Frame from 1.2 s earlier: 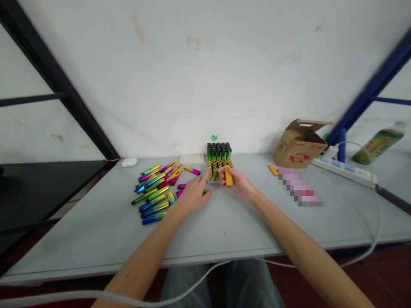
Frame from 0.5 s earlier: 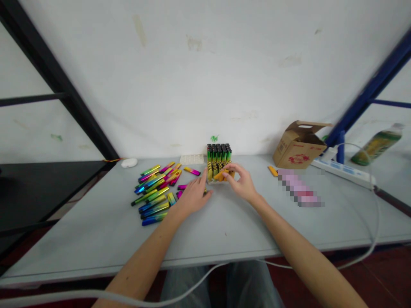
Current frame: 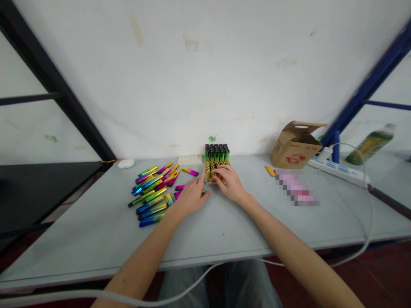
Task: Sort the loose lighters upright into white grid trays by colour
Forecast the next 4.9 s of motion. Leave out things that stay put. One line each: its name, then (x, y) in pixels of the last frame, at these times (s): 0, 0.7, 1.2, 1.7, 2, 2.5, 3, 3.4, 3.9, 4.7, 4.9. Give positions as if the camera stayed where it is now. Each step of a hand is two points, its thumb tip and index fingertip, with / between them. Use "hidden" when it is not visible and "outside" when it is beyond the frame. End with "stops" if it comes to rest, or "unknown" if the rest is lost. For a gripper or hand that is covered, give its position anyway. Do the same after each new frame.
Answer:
orange lighter: (270, 170) (270, 170) (270, 170) (254, 170) (246, 170) (244, 168) (245, 161) (245, 165) (242, 167) (231, 174) (233, 173)
right hand: (215, 178)/(211, 173) (218, 179)/(214, 169) (232, 169)/(231, 161) (252, 171)/(258, 165) (245, 173)/(247, 164) (243, 169)/(243, 167) (240, 160)/(245, 163) (241, 159)/(239, 162) (242, 161)/(241, 168) (228, 169)/(218, 166) (231, 167)/(222, 164)

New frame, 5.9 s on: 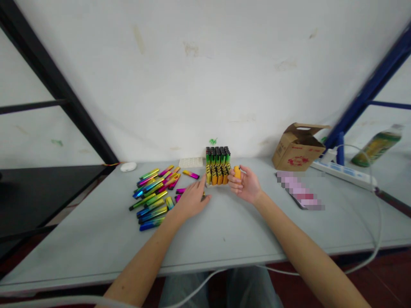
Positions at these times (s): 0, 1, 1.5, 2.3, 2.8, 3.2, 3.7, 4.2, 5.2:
orange lighter: (237, 173) (237, 175) (236, 175) (234, 176) (234, 176) (235, 176) (236, 175) (239, 173) (225, 176)
right hand: (238, 164)/(235, 174) (236, 171)/(238, 178) (235, 171)/(237, 177) (237, 166)/(223, 168) (238, 166)/(223, 168) (239, 165)/(225, 167) (240, 166)/(226, 166) (238, 169)/(240, 175) (224, 177)/(222, 169)

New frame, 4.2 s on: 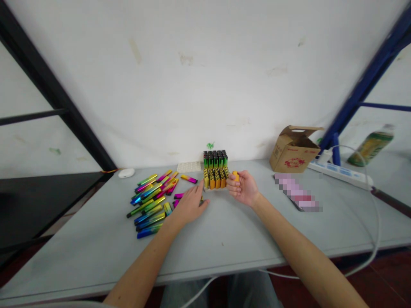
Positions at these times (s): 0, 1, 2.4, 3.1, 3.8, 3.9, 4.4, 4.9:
orange lighter: (236, 176) (222, 180) hidden hidden hidden hidden hidden hidden
right hand: (235, 173)/(237, 179) (221, 181)/(219, 173) (207, 180)/(203, 178) (211, 179)/(207, 173) unknown

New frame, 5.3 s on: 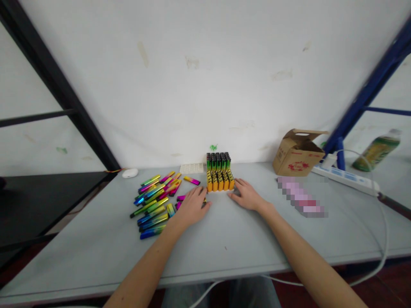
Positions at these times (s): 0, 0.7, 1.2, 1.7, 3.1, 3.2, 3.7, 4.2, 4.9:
right hand: (229, 193)/(228, 183) (229, 193)/(228, 182) (230, 193)/(228, 183) (229, 193)/(228, 182) (231, 191)/(229, 187) (231, 191)/(229, 187) (231, 189)/(232, 192) (231, 192)/(235, 194) (228, 195)/(232, 172)

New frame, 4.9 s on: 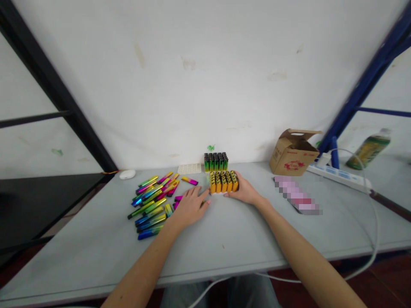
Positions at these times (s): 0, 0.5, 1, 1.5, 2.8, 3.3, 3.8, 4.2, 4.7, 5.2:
white tray of orange lighters: (224, 183) (241, 174) (241, 174) (241, 174) (240, 164) stops
empty white grid tray: (189, 169) (189, 169) (189, 169) (189, 169) (189, 169) (189, 169) (189, 169) (191, 169) (194, 177) (216, 183)
magenta and gold metallic lighter: (189, 181) (189, 181) (189, 181) (189, 181) (189, 181) (189, 181) (192, 182) (195, 184) (198, 186) (188, 193)
left hand: (209, 201)/(209, 191) (208, 203)/(207, 190) (207, 204)/(207, 190) (208, 204)/(207, 190) (208, 204)/(207, 190) (206, 198)/(204, 186) (201, 182)/(196, 174) (202, 182)/(195, 177) (200, 188)/(198, 185) (212, 196)/(217, 190)
right hand: (225, 195)/(229, 172) (242, 183)/(248, 168) (239, 184)/(250, 164) (241, 184)/(247, 166) (244, 171)/(252, 171) (236, 184)/(243, 180) (235, 185)/(240, 180) (235, 185)/(239, 181) (235, 185)/(239, 180) (226, 189)/(226, 178)

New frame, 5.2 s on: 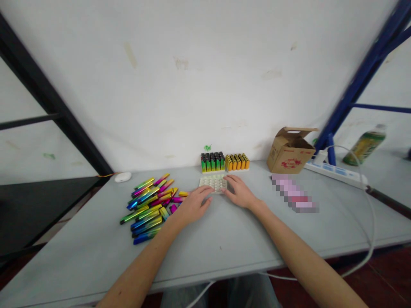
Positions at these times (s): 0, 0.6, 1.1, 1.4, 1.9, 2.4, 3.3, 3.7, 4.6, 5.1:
empty white grid tray: (213, 184) (214, 194) stops
magenta and gold metallic lighter: (185, 194) (193, 195) (198, 186) (212, 190) (241, 174) (233, 180) (230, 184) stops
left hand: (210, 197)/(214, 190) (194, 195)/(196, 195) (198, 186)/(199, 177) (212, 186)/(205, 175) (206, 193)/(208, 188) (205, 197)/(206, 191) stops
right hand: (223, 189)/(224, 178) (224, 195)/(222, 187) (217, 192)/(216, 179) (211, 192)/(208, 189) (241, 164)/(238, 169) (236, 167)/(228, 180) (233, 172)/(226, 181) (232, 171)/(219, 180) (230, 176)/(234, 186) (230, 177)/(232, 188)

